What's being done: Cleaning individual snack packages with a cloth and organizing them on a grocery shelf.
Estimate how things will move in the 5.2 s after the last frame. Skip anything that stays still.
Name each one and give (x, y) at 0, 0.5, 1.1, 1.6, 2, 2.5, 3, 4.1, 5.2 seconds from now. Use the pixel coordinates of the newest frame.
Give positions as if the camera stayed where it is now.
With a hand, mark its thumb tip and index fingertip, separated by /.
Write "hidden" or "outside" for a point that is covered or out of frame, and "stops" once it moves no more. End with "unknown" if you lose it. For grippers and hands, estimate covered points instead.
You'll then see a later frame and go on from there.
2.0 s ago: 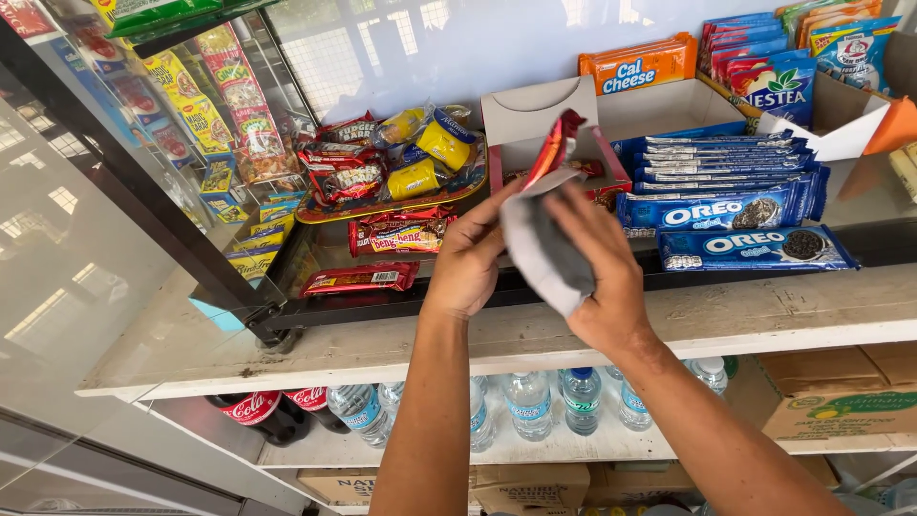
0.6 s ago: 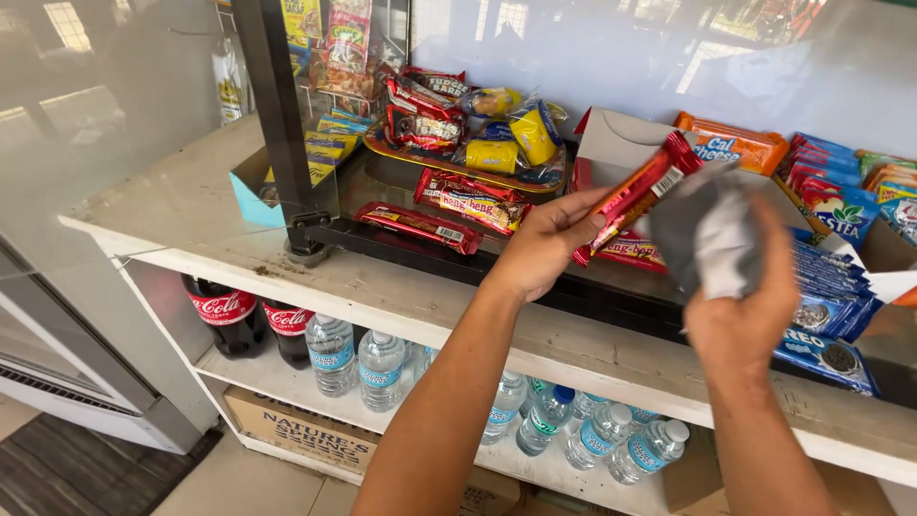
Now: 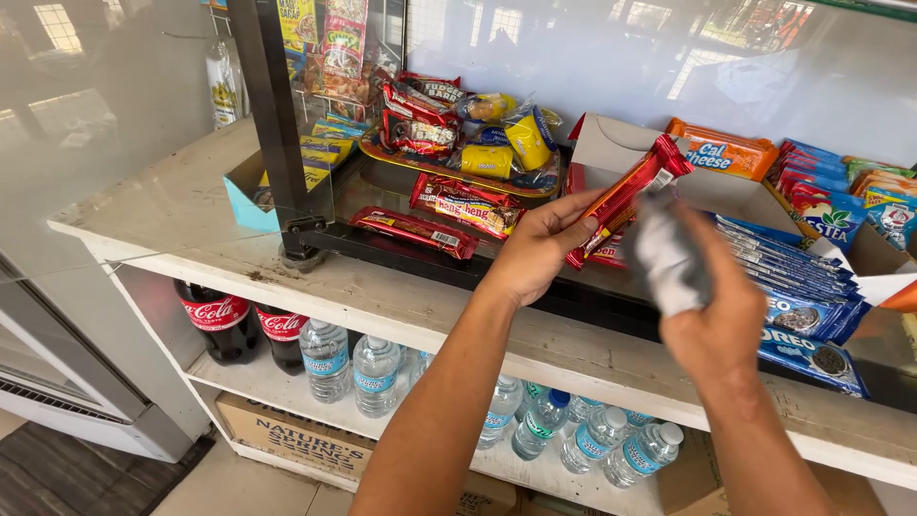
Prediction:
gray and white cloth: (668, 255) (595, 297) (611, 299) (680, 242) (605, 296) (709, 205) (673, 251) (633, 254) (722, 251)
red Beng-Beng snack bar: (628, 201) (628, 191) (635, 215) (632, 207) (606, 184) (614, 191) (610, 194) (610, 188) (630, 228)
left hand: (596, 221)/(604, 188) (586, 215)/(596, 191) (603, 238)/(609, 188) (610, 226)/(616, 198) (600, 215)/(598, 184) (607, 223)/(607, 183) (602, 241)/(607, 176) (602, 259)/(606, 186) (625, 249)/(621, 211)
right hand: (669, 275)/(673, 210) (586, 322)/(565, 263) (599, 313)/(603, 260) (670, 278)/(702, 201) (583, 322)/(574, 267) (696, 244)/(729, 168) (668, 286)/(675, 202) (637, 310)/(630, 208) (697, 310)/(763, 203)

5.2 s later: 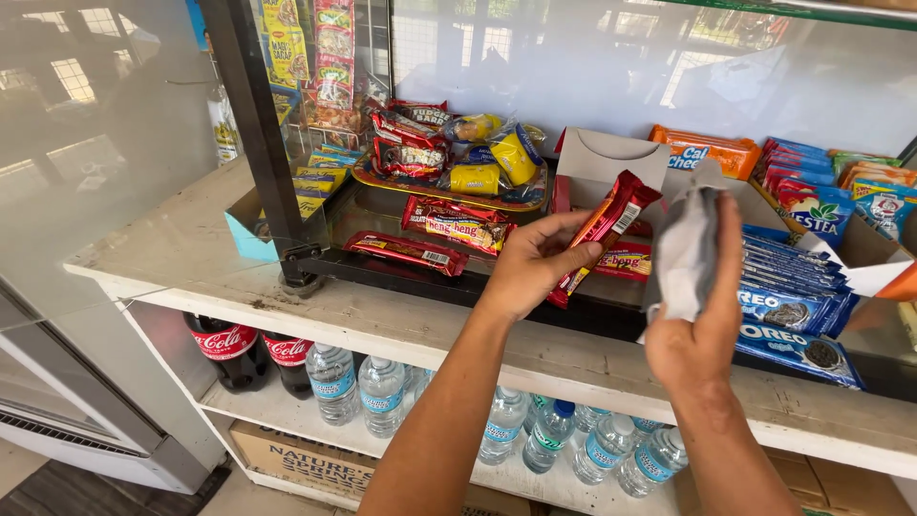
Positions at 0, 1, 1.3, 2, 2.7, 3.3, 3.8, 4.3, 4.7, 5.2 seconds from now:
gray and white cloth: (685, 251) (576, 257) (585, 308) (581, 304) (580, 295) (598, 290) (600, 302) (601, 298) (586, 278) (574, 246)
red Beng-Beng snack bar: (603, 235) (583, 180) (569, 202) (569, 195) (579, 191) (558, 186) (565, 194) (574, 191) (577, 189) (580, 167)
left hand: (600, 255)/(594, 219) (562, 226)/(574, 207) (572, 233)/(573, 211) (571, 222)/(572, 202) (566, 219)/(570, 206) (575, 243)/(565, 197) (576, 256)/(568, 208) (574, 251)/(574, 202) (576, 223)/(575, 206) (529, 183)/(567, 205)
right hand: (670, 309)/(716, 204) (601, 326)/(576, 238) (609, 342)/(579, 278) (591, 328)/(563, 289) (572, 322)/(557, 274) (554, 487)/(591, 425) unknown

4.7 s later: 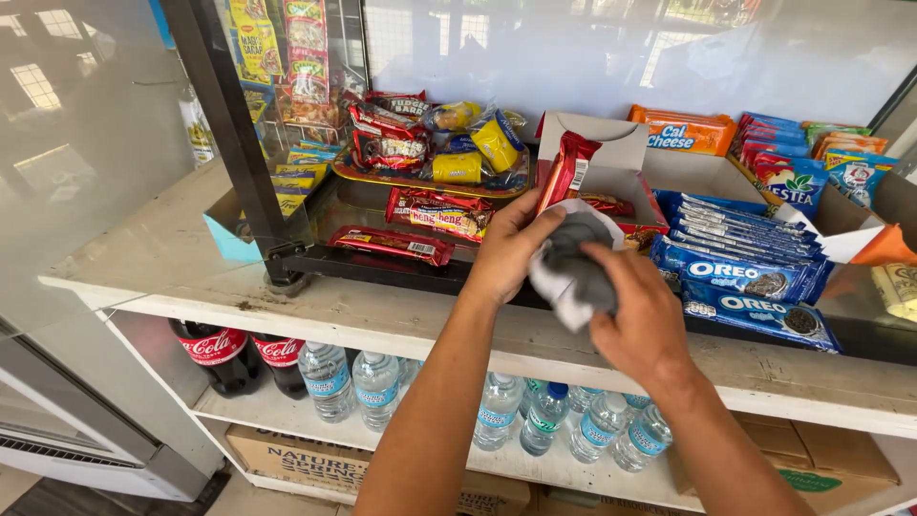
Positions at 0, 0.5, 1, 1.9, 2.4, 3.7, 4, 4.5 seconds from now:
gray and white cloth: (576, 265) (563, 233) (549, 270) (567, 286) (589, 243) (579, 291) (598, 290) (619, 284)
red Beng-Beng snack bar: (565, 176) (567, 154) (560, 176) (542, 188) (553, 169) (535, 202) (537, 169) (629, 145)
left hand: (564, 210)/(563, 193) (516, 172)/(555, 192) (540, 207)/(546, 187) (533, 207)/(520, 174) (564, 230)/(553, 187) (517, 199)/(541, 203) (517, 117)/(540, 142) (647, 142)/(640, 117)
right hand: (603, 312)/(587, 246) (559, 283)/(537, 228) (565, 312)/(554, 218) (571, 302)/(564, 262) (601, 302)/(609, 212) (593, 326)/(563, 296) (585, 331)/(574, 297) (588, 329)/(585, 293)

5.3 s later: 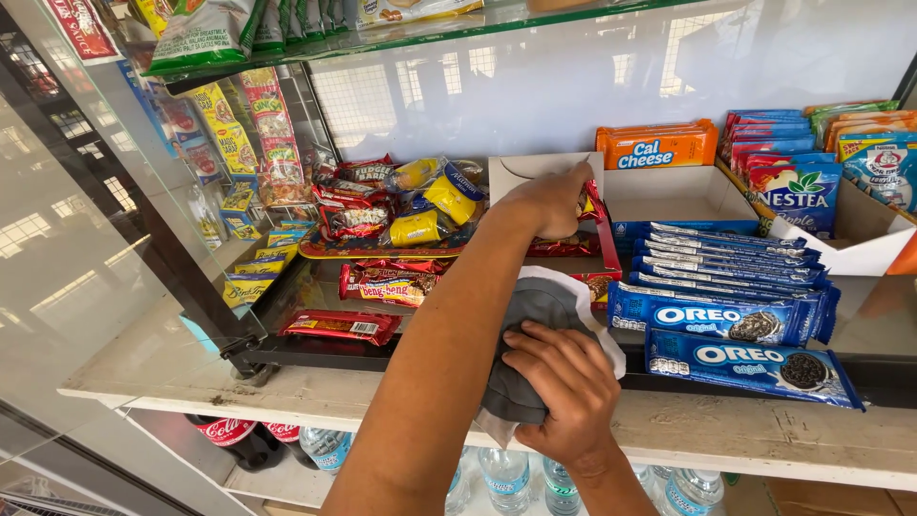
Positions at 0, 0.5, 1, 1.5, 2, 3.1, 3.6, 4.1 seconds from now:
red Beng-Beng snack bar: (592, 205) (588, 227) (584, 249) (580, 252) (576, 247) (582, 246) (590, 250) hidden
left hand: (552, 222)/(586, 178) (575, 230)/(598, 192) (557, 250)/(561, 245) (541, 266)/(556, 262) (526, 252)/(528, 256) (548, 246)/(560, 252) (562, 266)/(575, 262) (580, 267)/(579, 257)

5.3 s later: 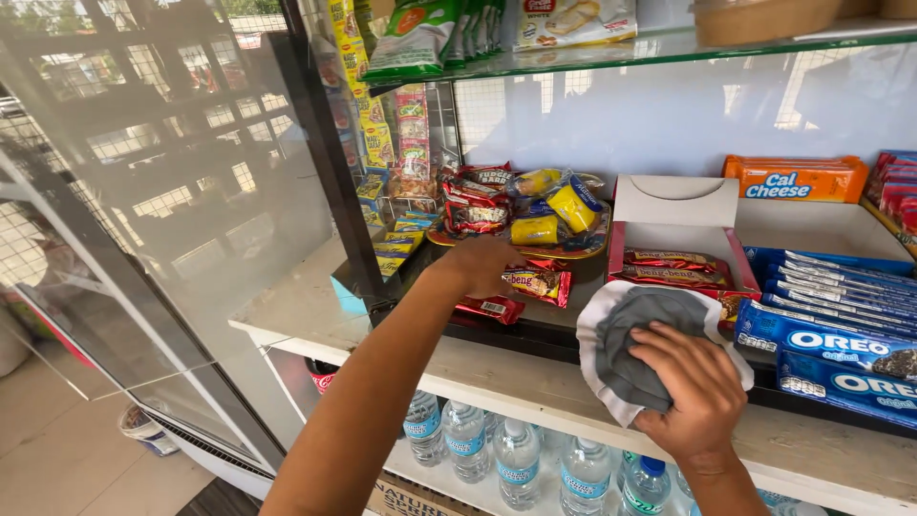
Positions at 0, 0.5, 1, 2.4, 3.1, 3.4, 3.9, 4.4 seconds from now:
gray and white cloth: (656, 348) (653, 347) (649, 333) (639, 281) (635, 330) (655, 332) (650, 346) (664, 319)
red Beng-Beng snack bar: (527, 281) (548, 199) (551, 255) (551, 330) (603, 243) (634, 253) (628, 259) (624, 248)
left hand: (508, 294)/(519, 264) (565, 221)/(551, 204) (549, 243)/(598, 252) (562, 245)/(626, 254) (572, 246)/(629, 259) (560, 257)/(645, 278) (567, 252)/(640, 273) (581, 261)/(641, 285)
right hand: (620, 387)/(632, 352) (633, 378)/(633, 351) (669, 364)/(660, 316) (675, 345)/(620, 267) (665, 406)/(598, 325) (659, 405)/(591, 337) (641, 397)/(584, 349) (653, 383)/(608, 320)

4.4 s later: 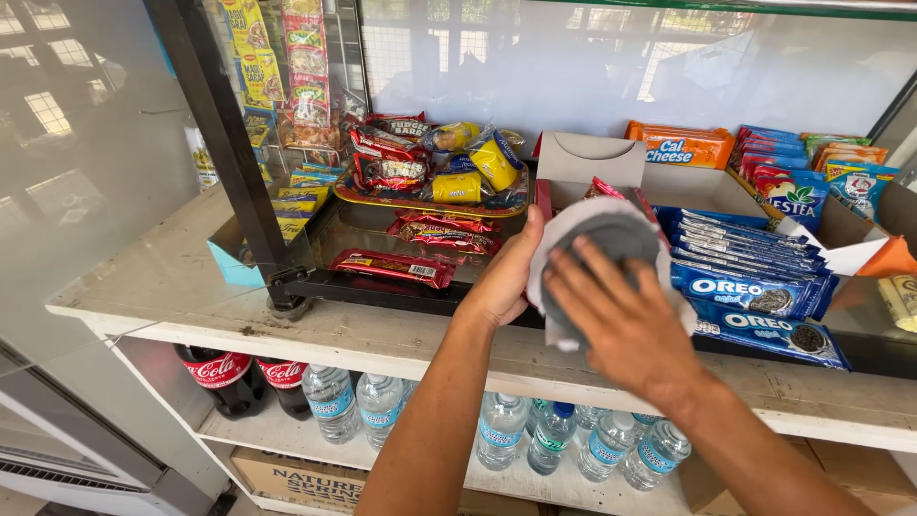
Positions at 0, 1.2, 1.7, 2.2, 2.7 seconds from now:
gray and white cloth: (599, 269) (595, 287) (558, 324) (569, 258) (591, 251)
red Beng-Beng snack bar: (602, 192) (588, 199) (575, 214) (525, 291) (536, 285)
left hand: (527, 212)/(576, 237) (517, 207)/(566, 216) (509, 203)/(565, 215) (511, 203)/(550, 210) (517, 208)/(562, 219)
right hand: (585, 330)/(549, 273) (571, 348)/(541, 321) (557, 355)/(554, 275) (591, 308)/(573, 216) (618, 296)/(588, 215)

